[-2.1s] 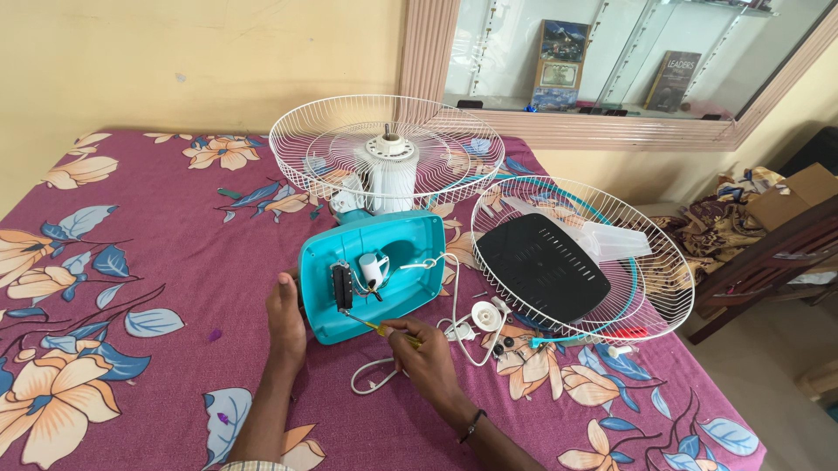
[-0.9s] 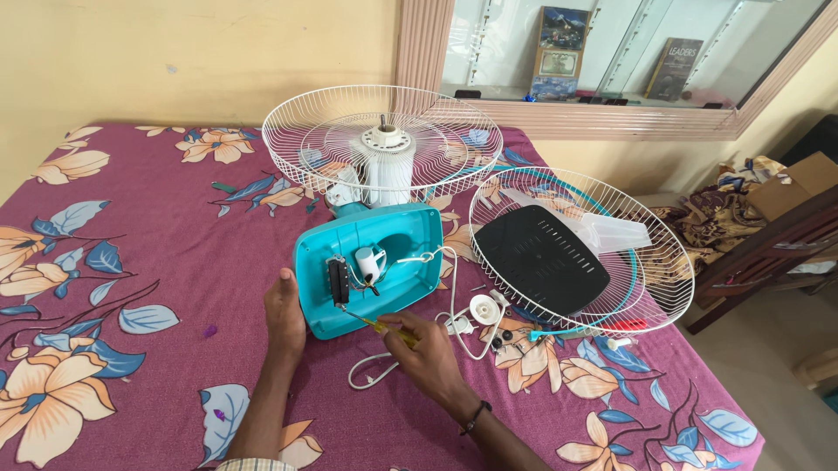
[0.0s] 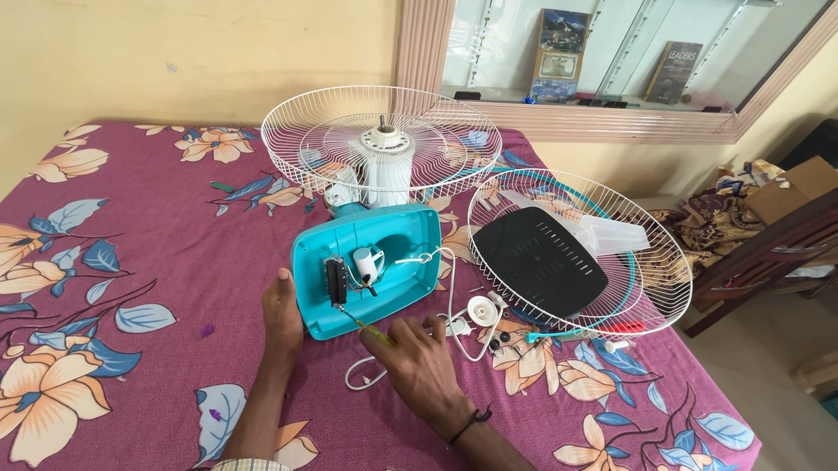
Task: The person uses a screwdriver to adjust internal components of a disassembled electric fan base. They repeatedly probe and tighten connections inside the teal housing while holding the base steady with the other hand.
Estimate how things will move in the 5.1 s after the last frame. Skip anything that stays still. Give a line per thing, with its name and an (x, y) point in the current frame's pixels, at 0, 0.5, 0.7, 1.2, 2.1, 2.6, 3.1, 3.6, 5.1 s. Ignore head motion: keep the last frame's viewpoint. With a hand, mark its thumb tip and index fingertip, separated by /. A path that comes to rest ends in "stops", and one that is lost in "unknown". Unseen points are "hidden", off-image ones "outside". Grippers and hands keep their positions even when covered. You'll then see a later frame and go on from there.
yellow-handled screwdriver: (372, 331) (378, 326) (377, 327) (375, 328) (395, 310) (388, 325) (382, 340) (388, 335) (388, 335)
left hand: (281, 275)/(299, 299) (282, 275)/(295, 300) (284, 275)/(294, 299) (284, 274)/(295, 300) (283, 274)/(295, 299) (285, 275)/(295, 301) (294, 275)/(308, 294) (345, 285)/(333, 266) (312, 272)/(319, 271)
right hand: (388, 343)/(364, 331) (385, 334)/(381, 323) (384, 333)/(380, 324) (383, 337)/(384, 319) (401, 324)/(401, 308) (399, 331)/(394, 320) (396, 336)/(391, 325) (393, 331)/(386, 322) (354, 313)/(356, 307)

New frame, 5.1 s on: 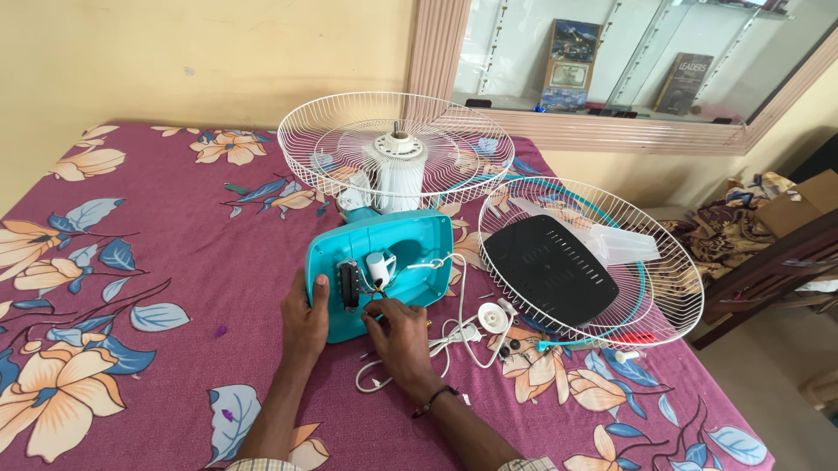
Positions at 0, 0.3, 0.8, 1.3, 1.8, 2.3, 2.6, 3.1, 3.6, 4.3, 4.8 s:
small metal screw: hidden (383, 302) (415, 299) (409, 305) (407, 307) (451, 319) (495, 340) (499, 342) hidden hidden hidden
left hand: (323, 275)/(329, 275) (312, 280)/(279, 251) (409, 309)/(410, 289) (392, 300)/(392, 296) (398, 308)/(398, 301) (399, 311)/(401, 293) (401, 318)/(404, 298) (471, 380)/(475, 365) (458, 335)/(460, 317) (461, 327)/(465, 312) (404, 269)/(405, 263)
right hand: (364, 317)/(366, 312) (383, 310)/(381, 301) (418, 306)/(415, 299) (410, 313)/(408, 303) (410, 311)/(403, 310) (452, 326)/(449, 321) (501, 346)/(500, 340) (504, 347)/(504, 344) (491, 342)/(492, 342) (509, 343)/(506, 339) (496, 342)/(494, 338)

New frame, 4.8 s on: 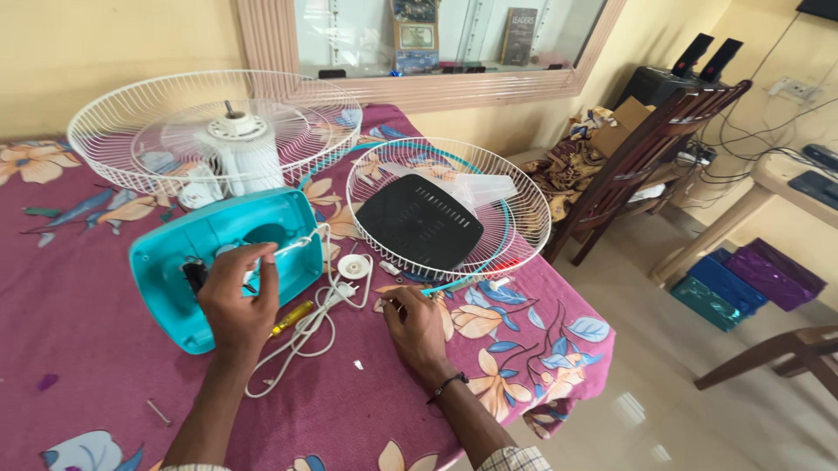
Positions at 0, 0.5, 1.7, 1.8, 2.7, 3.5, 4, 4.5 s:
white cylindrical capacitor: (234, 260) (234, 260) (230, 262) (231, 263) (255, 269) (268, 297) (247, 301) hidden
black switch block: (195, 276) (195, 276) (195, 276) (195, 276) (195, 276) (195, 288) (195, 287) (196, 300)
left hand: (270, 255)/(268, 248) (169, 287)/(149, 276) (113, 299)/(97, 300) (123, 295)/(94, 291) (189, 285)/(177, 288) (193, 284)/(186, 292) stops
right hand: (388, 303)/(386, 300) (359, 306)/(355, 301) (239, 287)/(254, 263) (240, 287)/(253, 265) (254, 290)/(266, 262) (289, 308)/(264, 275) (269, 295)/(264, 265) (237, 307)/(235, 300)

